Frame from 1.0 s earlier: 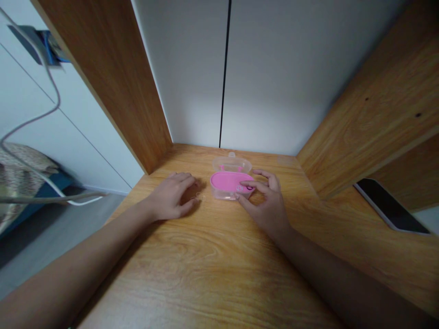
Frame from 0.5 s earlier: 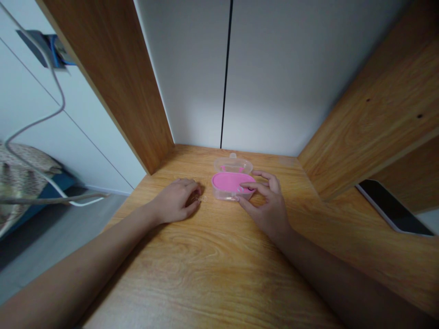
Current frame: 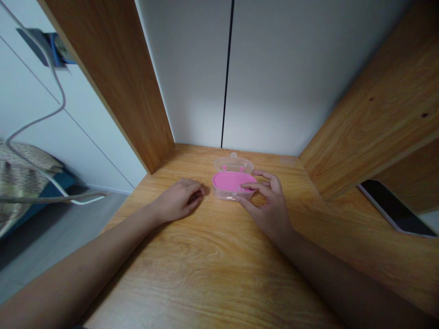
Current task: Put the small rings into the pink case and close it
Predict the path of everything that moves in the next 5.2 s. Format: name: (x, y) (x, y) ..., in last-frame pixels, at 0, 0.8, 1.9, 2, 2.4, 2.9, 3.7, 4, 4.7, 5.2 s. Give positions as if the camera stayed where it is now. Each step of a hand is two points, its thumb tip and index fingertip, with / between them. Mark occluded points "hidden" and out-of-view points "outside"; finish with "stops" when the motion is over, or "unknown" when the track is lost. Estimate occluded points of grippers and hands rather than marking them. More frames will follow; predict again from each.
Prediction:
small thin silver ring: (204, 191) (202, 188) (222, 216) (223, 216) (224, 217) (224, 217) (225, 219) (225, 220) (223, 218) (222, 217)
left hand: (200, 198)/(203, 198) (192, 202)/(201, 196) (223, 220)/(218, 218) (222, 219)/(217, 218) (224, 221)/(219, 218) (223, 222)/(226, 220) stops
right hand: (239, 195)/(243, 188) (239, 196)/(242, 188) (227, 218)/(226, 216) (229, 217)/(226, 215) (230, 216)/(227, 217) (231, 217)/(228, 217) (231, 217)/(227, 217) (232, 221)/(227, 218) (230, 218)/(227, 217) (229, 218)/(223, 218)

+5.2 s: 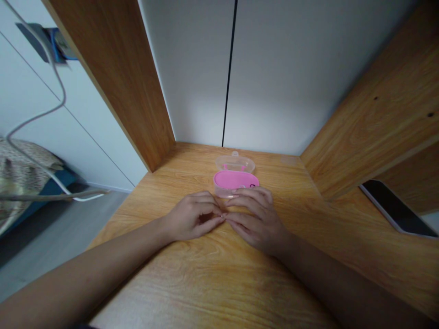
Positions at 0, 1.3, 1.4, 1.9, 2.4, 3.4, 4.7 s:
small thin silver ring: (224, 216) (226, 215) (226, 215) (224, 200) (227, 176) stops
left hand: (221, 221)/(225, 220) (222, 218)/(227, 215) (221, 218)/(227, 215) (219, 203)/(223, 200) (229, 178)/(224, 177) (220, 175)/(223, 173) (209, 195)/(209, 198)
right hand: (230, 217)/(224, 217) (230, 214)/(227, 213) (230, 213)/(227, 212) (252, 193)/(246, 182) (251, 193)/(246, 182) (250, 194)/(244, 187) (246, 201)/(238, 195)

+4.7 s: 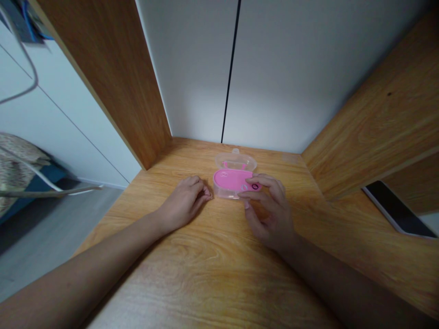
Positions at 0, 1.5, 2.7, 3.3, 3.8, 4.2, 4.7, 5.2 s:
small shiny metal ring: (208, 196) (217, 211) (221, 211) (221, 212) (221, 215) stops
small shiny metal ring: hidden (218, 211) (224, 211) (228, 209) (229, 209) (229, 208) (230, 211) (226, 215)
left hand: (209, 196)/(208, 198) (218, 215)/(222, 212) (220, 215)/(222, 211) (221, 215)/(224, 212) (221, 218)/(226, 214) (222, 218)/(224, 215) (222, 221)/(215, 216) (223, 223)/(219, 218)
right hand: (249, 203)/(240, 197) (231, 223)/(231, 221) (234, 214)/(222, 215) (232, 211)/(226, 209) (232, 213)/(227, 211) (233, 211)/(227, 209) (232, 216)/(230, 214) (232, 220)/(227, 219)

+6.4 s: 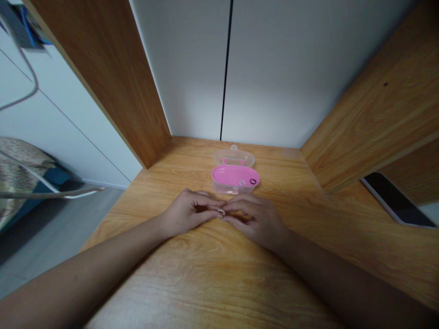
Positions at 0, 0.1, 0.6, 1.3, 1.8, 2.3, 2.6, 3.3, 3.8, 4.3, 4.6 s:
small shiny metal ring: (221, 212) (220, 211) (220, 209) (222, 212) (221, 211) (221, 213) (221, 213) (225, 215) (231, 211) (243, 183) (236, 171)
small shiny metal ring: (222, 212) (221, 212) (222, 210) (222, 212) (222, 213) (222, 213) (222, 214) (226, 215) (231, 211) (243, 183) (237, 171)
left hand: (221, 215)/(229, 209) (221, 214)/(230, 207) (221, 213)/(226, 205) (222, 217)/(224, 215) (222, 217)/(222, 215) (221, 219)/(224, 217) (223, 220)/(223, 219) (223, 222)/(229, 220) (222, 218)/(227, 216) (216, 199)/(217, 198) (214, 198)/(217, 196)
right hand: (224, 218)/(223, 213) (224, 218)/(222, 213) (228, 214)/(225, 214) (228, 214)/(227, 214) (229, 216)/(228, 216) (228, 215)/(225, 214) (227, 217)/(220, 214) (228, 217)/(225, 215) (233, 215)/(230, 213) (246, 187)/(242, 183) (239, 173)/(237, 171)

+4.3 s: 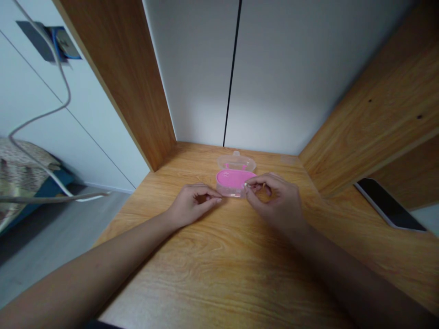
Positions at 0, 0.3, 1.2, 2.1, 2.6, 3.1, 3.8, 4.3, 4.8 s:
small shiny metal ring: (246, 186) (240, 175) (238, 177) (238, 177) (238, 177) hidden hidden hidden hidden
small shiny metal ring: (247, 186) (240, 175) (238, 177) (238, 177) (238, 177) hidden hidden hidden hidden
left hand: (221, 201)/(222, 199) (220, 199)/(222, 198) (217, 196)/(215, 174) (216, 198)/(215, 171) (216, 198)/(216, 171) (217, 198)/(216, 170) (215, 196)/(225, 179) stops
right hand: (249, 189)/(246, 185) (242, 177)/(241, 175) (245, 194)/(263, 160) (245, 194)/(267, 155) (245, 194)/(266, 155) (246, 194)/(261, 156) (245, 193)/(243, 177) (242, 197)/(243, 178) (240, 196)/(244, 179)

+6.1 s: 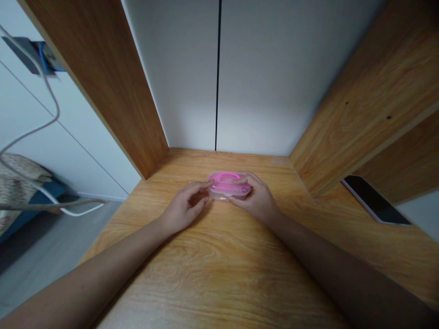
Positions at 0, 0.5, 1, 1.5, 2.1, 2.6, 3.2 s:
pink oval case with clear lid: (230, 186) (229, 185) (229, 184) (240, 189) (256, 183) (288, 179) (309, 181)
left hand: (208, 200)/(213, 183) (207, 204)/(212, 178) (207, 203)/(206, 175) (208, 214)/(212, 179) (207, 206)/(209, 177) stops
right hand: (230, 197)/(234, 185) (233, 198)/(236, 172) (231, 216)/(223, 197) (223, 242)/(206, 204) (226, 210)/(226, 179) (248, 181)/(255, 165) (274, 172)/(280, 163)

